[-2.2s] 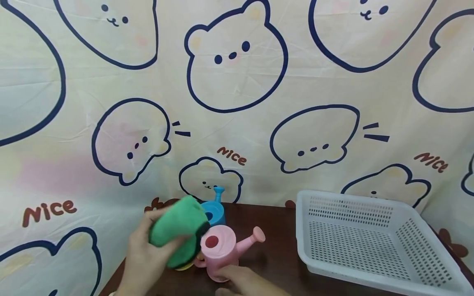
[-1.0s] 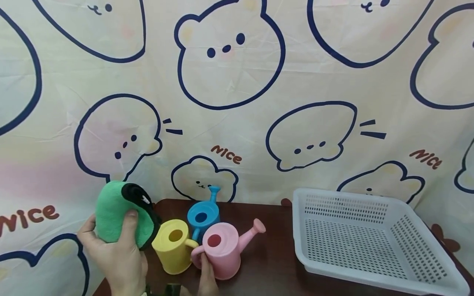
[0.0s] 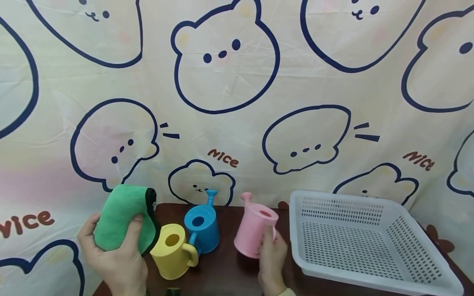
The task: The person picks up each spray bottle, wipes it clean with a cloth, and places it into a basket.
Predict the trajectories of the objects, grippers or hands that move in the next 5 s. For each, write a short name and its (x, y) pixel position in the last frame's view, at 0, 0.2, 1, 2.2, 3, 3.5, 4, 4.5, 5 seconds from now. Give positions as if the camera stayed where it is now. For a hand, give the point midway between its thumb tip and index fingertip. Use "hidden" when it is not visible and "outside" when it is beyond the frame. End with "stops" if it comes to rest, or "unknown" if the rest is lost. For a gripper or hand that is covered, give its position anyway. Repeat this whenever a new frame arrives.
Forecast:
green cloth with black trim: (127, 217) (138, 217) (217, 210) (241, 211) (242, 214) (250, 219) (262, 225) (263, 225) (255, 221)
pink watering can: (256, 229) (264, 221) (283, 211) (283, 217) (284, 218) (292, 213) (308, 207) (307, 206) (295, 211)
left hand: (117, 211) (128, 210) (211, 201) (240, 205) (245, 209) (253, 217) (265, 225) (265, 225) (257, 219)
right hand: (260, 231) (277, 223) (310, 211) (310, 217) (309, 219) (318, 217) (334, 214) (332, 215) (318, 216)

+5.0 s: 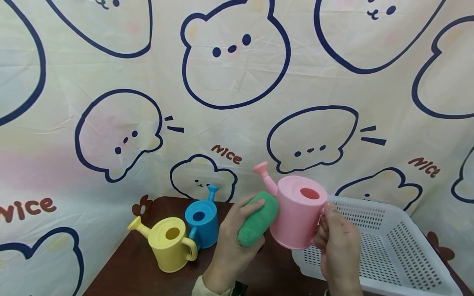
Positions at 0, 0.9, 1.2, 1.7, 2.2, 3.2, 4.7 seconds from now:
green cloth with black trim: (258, 220) (260, 221) (265, 222) (269, 224) (269, 224) (259, 218) (276, 227)
pink watering can: (298, 211) (297, 211) (305, 207) (319, 202) (315, 202) (293, 211) (320, 201)
left hand: (261, 217) (264, 218) (269, 221) (272, 224) (273, 224) (262, 214) (279, 225)
right hand: (323, 218) (320, 218) (327, 217) (341, 221) (335, 221) (310, 220) (335, 221)

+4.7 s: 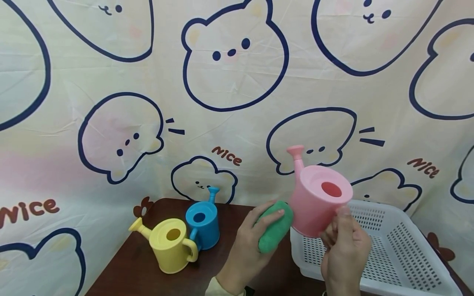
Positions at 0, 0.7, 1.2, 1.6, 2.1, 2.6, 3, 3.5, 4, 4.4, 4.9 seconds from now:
green cloth with black trim: (276, 227) (270, 224) (269, 224) (270, 225) (276, 229) (280, 231) (285, 233) (286, 234) (286, 234) (286, 234) (280, 230)
pink watering can: (318, 201) (310, 203) (302, 206) (299, 208) (302, 207) (311, 204) (322, 199) (326, 198) (320, 199) (313, 202) (303, 205)
left hand: (278, 225) (273, 223) (272, 223) (274, 223) (279, 227) (283, 231) (288, 233) (290, 234) (290, 234) (289, 233) (283, 228)
right hand: (333, 220) (326, 222) (317, 220) (311, 220) (311, 221) (319, 220) (330, 223) (331, 223) (324, 222) (318, 220) (302, 214)

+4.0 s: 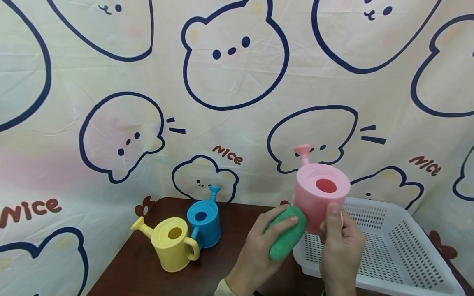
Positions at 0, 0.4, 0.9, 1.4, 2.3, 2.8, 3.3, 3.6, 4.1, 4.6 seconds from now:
green cloth with black trim: (287, 232) (287, 232) (281, 228) (277, 226) (283, 229) (288, 232) (291, 236) (290, 238) (285, 237) (266, 230)
pink watering can: (321, 197) (314, 200) (304, 204) (299, 204) (310, 200) (318, 197) (324, 193) (324, 193) (319, 192) (314, 193)
left hand: (291, 233) (290, 232) (284, 227) (280, 222) (288, 227) (292, 232) (295, 237) (294, 240) (286, 235) (267, 225)
right hand: (325, 220) (319, 218) (303, 212) (297, 217) (311, 215) (319, 213) (340, 213) (355, 215) (352, 217) (346, 216)

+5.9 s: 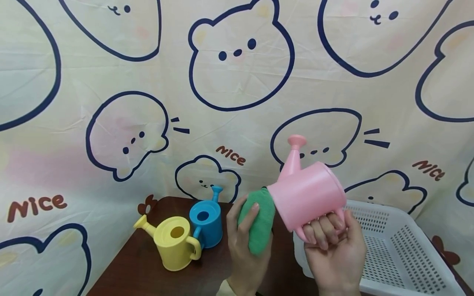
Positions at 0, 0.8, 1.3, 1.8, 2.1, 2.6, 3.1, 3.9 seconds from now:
green cloth with black trim: (258, 220) (273, 222) (285, 230) (288, 235) (284, 237) (272, 228) (262, 220) (263, 220)
pink watering can: (307, 196) (324, 195) (334, 193) (336, 193) (332, 193) (325, 196) (325, 204) (321, 218)
left hand: (261, 215) (277, 219) (288, 228) (293, 235) (288, 234) (275, 223) (265, 215) (265, 216)
right hand: (340, 217) (352, 222) (360, 222) (360, 223) (357, 222) (355, 220) (359, 217) (361, 222)

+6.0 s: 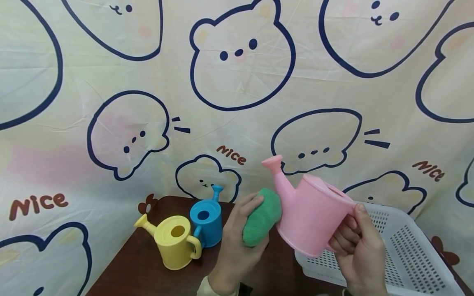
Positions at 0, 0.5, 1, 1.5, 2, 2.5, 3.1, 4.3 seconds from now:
green cloth with black trim: (261, 217) (264, 215) (251, 209) (249, 208) (247, 207) (231, 202) (234, 209) (234, 209)
pink watering can: (313, 215) (301, 215) (292, 220) (291, 221) (297, 222) (308, 218) (307, 228) (311, 229)
left hand: (263, 214) (264, 211) (251, 202) (249, 203) (243, 202) (228, 198) (233, 205) (234, 205)
right hand: (351, 217) (328, 221) (319, 227) (309, 229) (317, 226) (325, 220) (330, 238) (330, 229)

